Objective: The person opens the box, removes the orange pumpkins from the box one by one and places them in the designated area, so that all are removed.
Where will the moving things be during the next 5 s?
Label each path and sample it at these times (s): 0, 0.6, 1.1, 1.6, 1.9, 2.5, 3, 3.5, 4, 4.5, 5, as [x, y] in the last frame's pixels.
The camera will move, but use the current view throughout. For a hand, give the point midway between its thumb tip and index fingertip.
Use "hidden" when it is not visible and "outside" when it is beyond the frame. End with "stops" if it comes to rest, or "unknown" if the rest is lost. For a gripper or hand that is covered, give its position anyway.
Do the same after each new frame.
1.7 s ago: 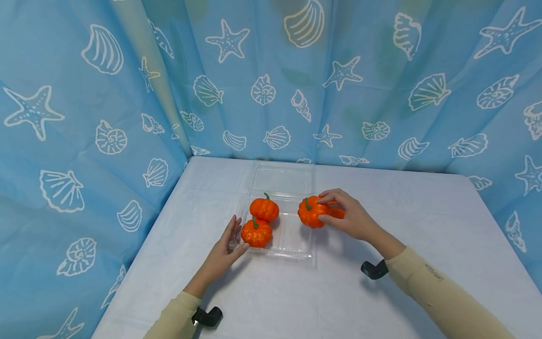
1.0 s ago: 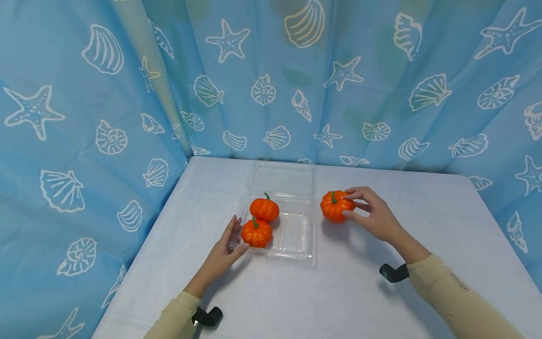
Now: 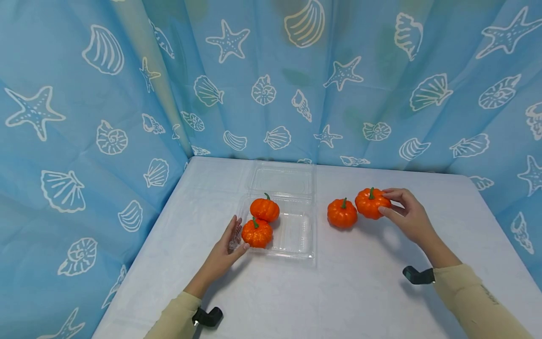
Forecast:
small orange pumpkin: [372, 203] [371, 210] [367, 215] stops
right hand: [380, 200] [378, 206] [376, 210] [377, 214] [377, 213] [378, 208] [370, 200] [353, 195] [333, 192] [314, 189] [298, 189]

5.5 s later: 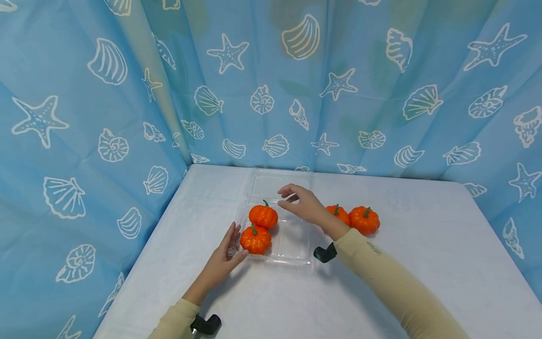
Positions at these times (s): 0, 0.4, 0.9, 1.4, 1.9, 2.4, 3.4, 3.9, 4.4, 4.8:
small orange pumpkin: [263, 217] [263, 217] [263, 217] [264, 216] [264, 216] [264, 216] [266, 216] [270, 215] [274, 213] [280, 211]
right hand: [282, 197] [275, 204] [268, 210] [269, 212] [270, 212] [268, 212] [273, 210] [276, 211] [281, 211] [287, 211]

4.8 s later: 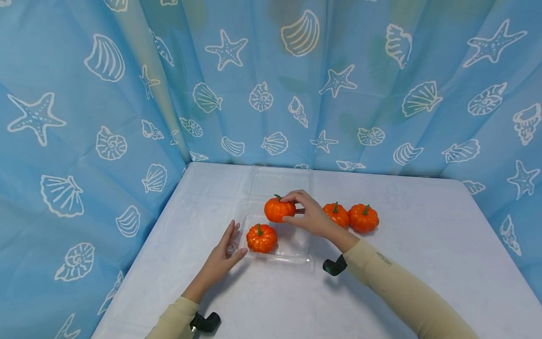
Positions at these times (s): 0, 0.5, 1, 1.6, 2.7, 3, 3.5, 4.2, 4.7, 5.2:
small orange pumpkin: [279, 209] [290, 208] [301, 209] [313, 214] [332, 237] stops
right hand: [286, 209] [296, 208] [307, 210] [320, 216] [338, 239] [337, 240] [340, 242] [338, 238] [329, 222] [318, 218]

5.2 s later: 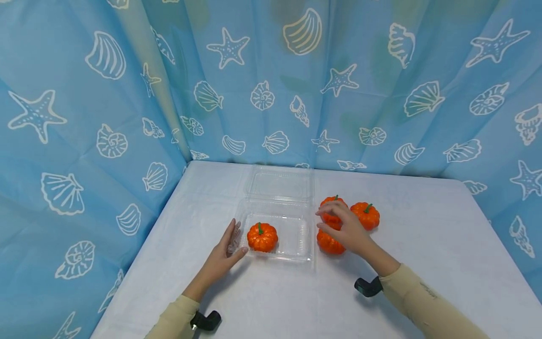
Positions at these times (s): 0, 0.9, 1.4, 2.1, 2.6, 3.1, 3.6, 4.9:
small orange pumpkin: [263, 237] [263, 237] [263, 237] [263, 237] [272, 234] [276, 231] [276, 230] [296, 218]
right hand: [319, 218] [285, 214] [265, 221] [264, 234] [272, 231] [276, 227] [277, 226] [296, 215]

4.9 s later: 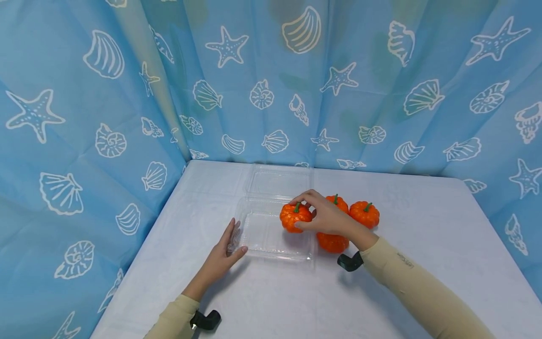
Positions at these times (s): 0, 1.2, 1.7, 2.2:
small orange pumpkin: [296, 218] [349, 221] [368, 230] [366, 238]
right hand: [296, 214] [348, 214] [366, 226] [364, 232]

